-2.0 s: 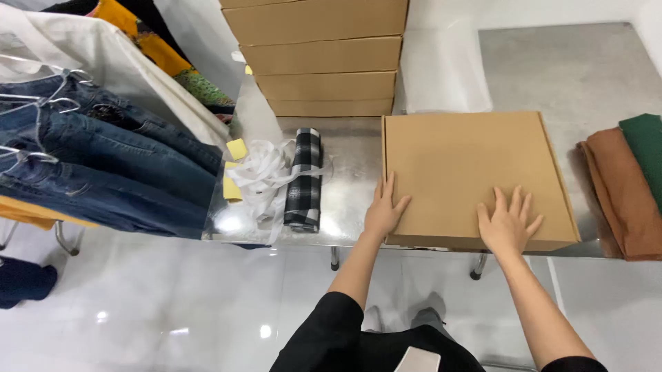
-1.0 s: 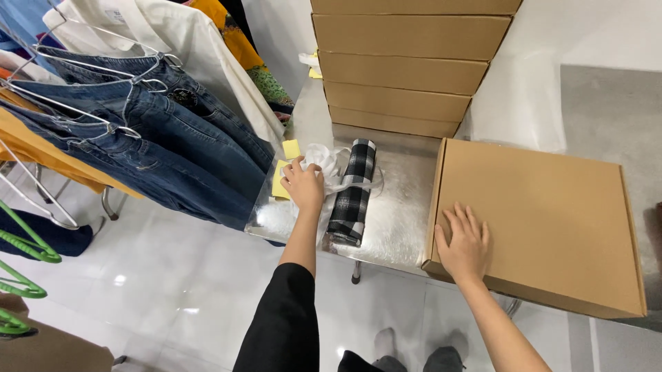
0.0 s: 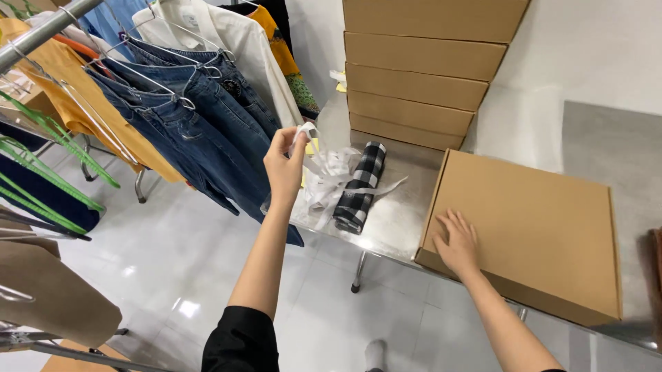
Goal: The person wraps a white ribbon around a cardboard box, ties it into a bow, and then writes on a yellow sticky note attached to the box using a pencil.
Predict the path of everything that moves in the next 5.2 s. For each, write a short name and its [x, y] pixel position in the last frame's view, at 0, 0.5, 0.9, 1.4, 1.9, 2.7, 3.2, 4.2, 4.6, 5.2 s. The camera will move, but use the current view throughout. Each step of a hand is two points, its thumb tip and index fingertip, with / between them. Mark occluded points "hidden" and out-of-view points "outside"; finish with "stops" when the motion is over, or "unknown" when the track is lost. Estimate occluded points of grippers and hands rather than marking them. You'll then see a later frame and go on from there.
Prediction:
long white ribbon: [329, 174] [384, 288] outside outside outside outside outside outside outside outside
left hand: [304, 134]/[302, 130] [351, 193]/[349, 185] [440, 353]/[441, 334] outside outside/[440, 368] outside [173, 288]/[183, 269] outside outside outside
right hand: [433, 233]/[436, 216] [456, 293]/[456, 273] [449, 329]/[467, 288] [430, 361]/[421, 361] [519, 344]/[500, 339] outside [503, 369]/[486, 368] outside outside outside

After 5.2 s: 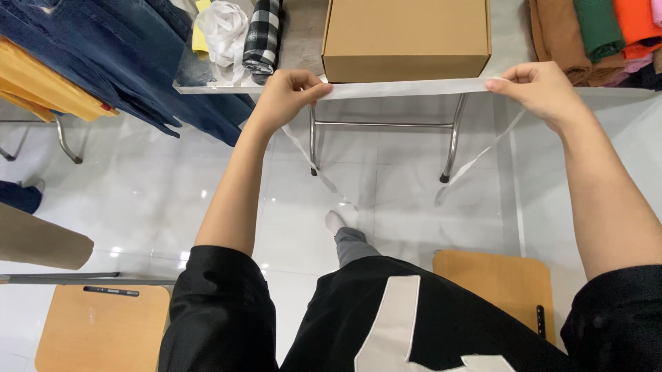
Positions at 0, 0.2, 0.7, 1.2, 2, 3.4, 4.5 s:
brown cardboard box: [407, 34] [407, 34] [407, 34] [407, 34] [407, 34] [407, 7] outside
long white ribbon: [409, 88] [405, 94] [381, 94] [397, 95] [402, 25] outside outside
left hand: [329, 86]/[321, 100] [348, 77]/[341, 88] [333, 78]/[330, 90] [322, 102]/[308, 113] [320, 16]/[310, 23] outside/[314, 4] outside
right hand: [485, 84]/[493, 91] [462, 103]/[461, 111] [422, 104]/[434, 119] [470, 87]/[477, 98] [486, 28]/[493, 37] [482, 2]/[477, 10] outside

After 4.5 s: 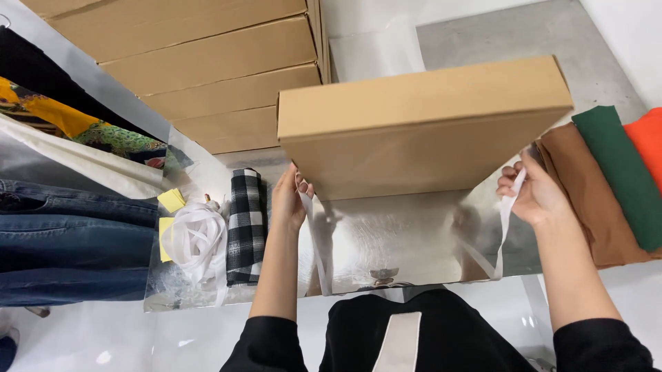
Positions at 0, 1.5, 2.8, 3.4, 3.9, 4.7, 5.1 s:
long white ribbon: [507, 207] [418, 193] [388, 194] [393, 181] [393, 180] [411, 170] [404, 173]
left hand: [294, 162]/[295, 174] [420, 194]/[418, 198] [347, 212]/[359, 217] outside [389, 204]/[359, 192] [411, 167]/[407, 160] [432, 63]/[445, 64]
right hand: [522, 147]/[522, 168] [423, 198]/[421, 199] [405, 190]/[408, 193] [408, 188]/[407, 192] [412, 184]/[412, 186] [412, 178]/[411, 179] [410, 177]/[410, 186]

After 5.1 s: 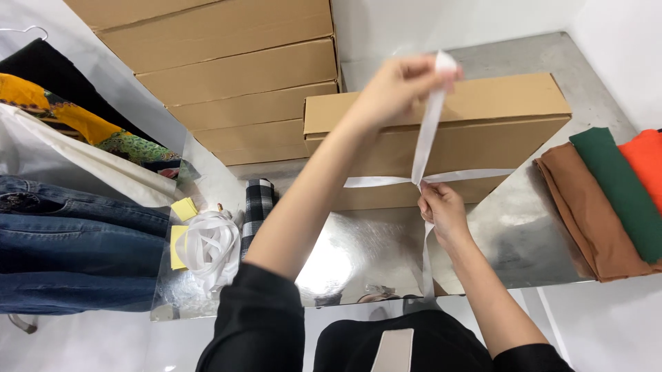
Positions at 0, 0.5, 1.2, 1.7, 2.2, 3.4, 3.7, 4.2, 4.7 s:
brown cardboard box: [440, 139] [440, 139] [440, 139] [440, 139] [439, 128] [438, 141] [438, 155] [421, 151] [379, 233]
long white ribbon: [419, 176] [417, 177] [422, 181] [419, 175] [416, 171] [413, 178] [414, 188] [384, 195] [300, 203]
left hand: [452, 72]/[462, 75] [394, 47]/[383, 51] [437, 156]/[419, 161] [432, 111]/[404, 109] [430, 105]/[414, 110] [437, 155]/[420, 95] [436, 170]/[430, 105] [387, 163]/[388, 88] [306, 276]/[331, 179]
right hand: [422, 184]/[421, 193] [422, 184]/[422, 193] [423, 187]/[421, 190] [413, 198]/[407, 196] [398, 196]/[391, 201] [391, 198]/[386, 204] [393, 208]/[389, 209] [396, 230]/[388, 234] [412, 175]/[426, 184]

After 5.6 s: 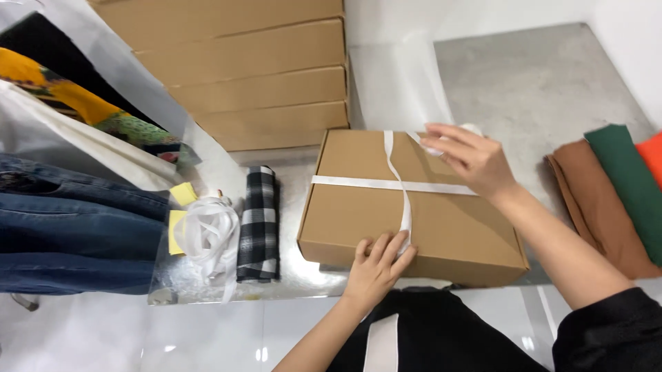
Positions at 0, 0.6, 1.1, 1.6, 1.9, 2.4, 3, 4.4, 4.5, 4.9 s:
long white ribbon: [401, 186] [419, 186] [411, 187] [405, 188] [407, 188] [410, 190] [413, 189] [414, 196] [410, 195] [408, 194]
left hand: [392, 254]/[411, 247] [416, 229]/[422, 221] [401, 197]/[392, 192] [401, 197]/[389, 193] [400, 201]/[399, 195] [405, 206]/[404, 191] [409, 206]/[408, 188] [408, 211]/[409, 206] stops
right hand: [440, 144]/[425, 144] [436, 256]/[426, 246] [441, 211]/[434, 207] [392, 115]/[386, 118] [396, 93]/[392, 80] [422, 149]/[414, 128] [415, 221]/[430, 211] [448, 223]/[442, 228] [469, 186]/[464, 185] [439, 162]/[435, 165]

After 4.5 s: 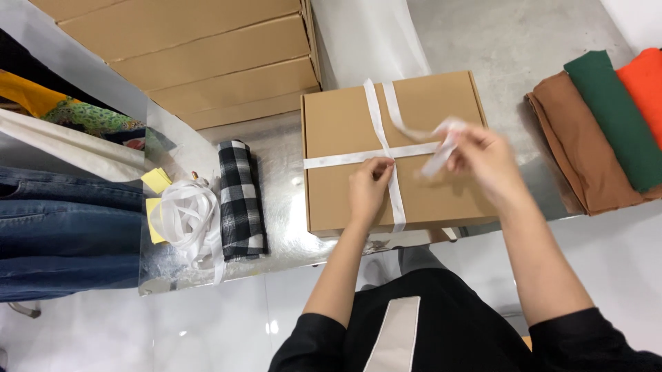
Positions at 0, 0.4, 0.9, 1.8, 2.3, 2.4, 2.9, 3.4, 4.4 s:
left hand: [391, 170]/[392, 165] [386, 168]/[390, 163] [383, 169]/[387, 163] [378, 167]/[383, 162] [404, 179]/[398, 163] [400, 177]/[396, 169] [378, 161]/[377, 162] [398, 180]/[396, 170] [449, 231]/[451, 228]
right hand: [451, 133]/[444, 133] [416, 112]/[413, 115] [395, 118]/[399, 119] [395, 120]/[401, 115] [393, 141]/[397, 140] [393, 145]/[397, 142] [400, 174]/[398, 164] [398, 172]/[401, 172] [432, 214]/[416, 196]

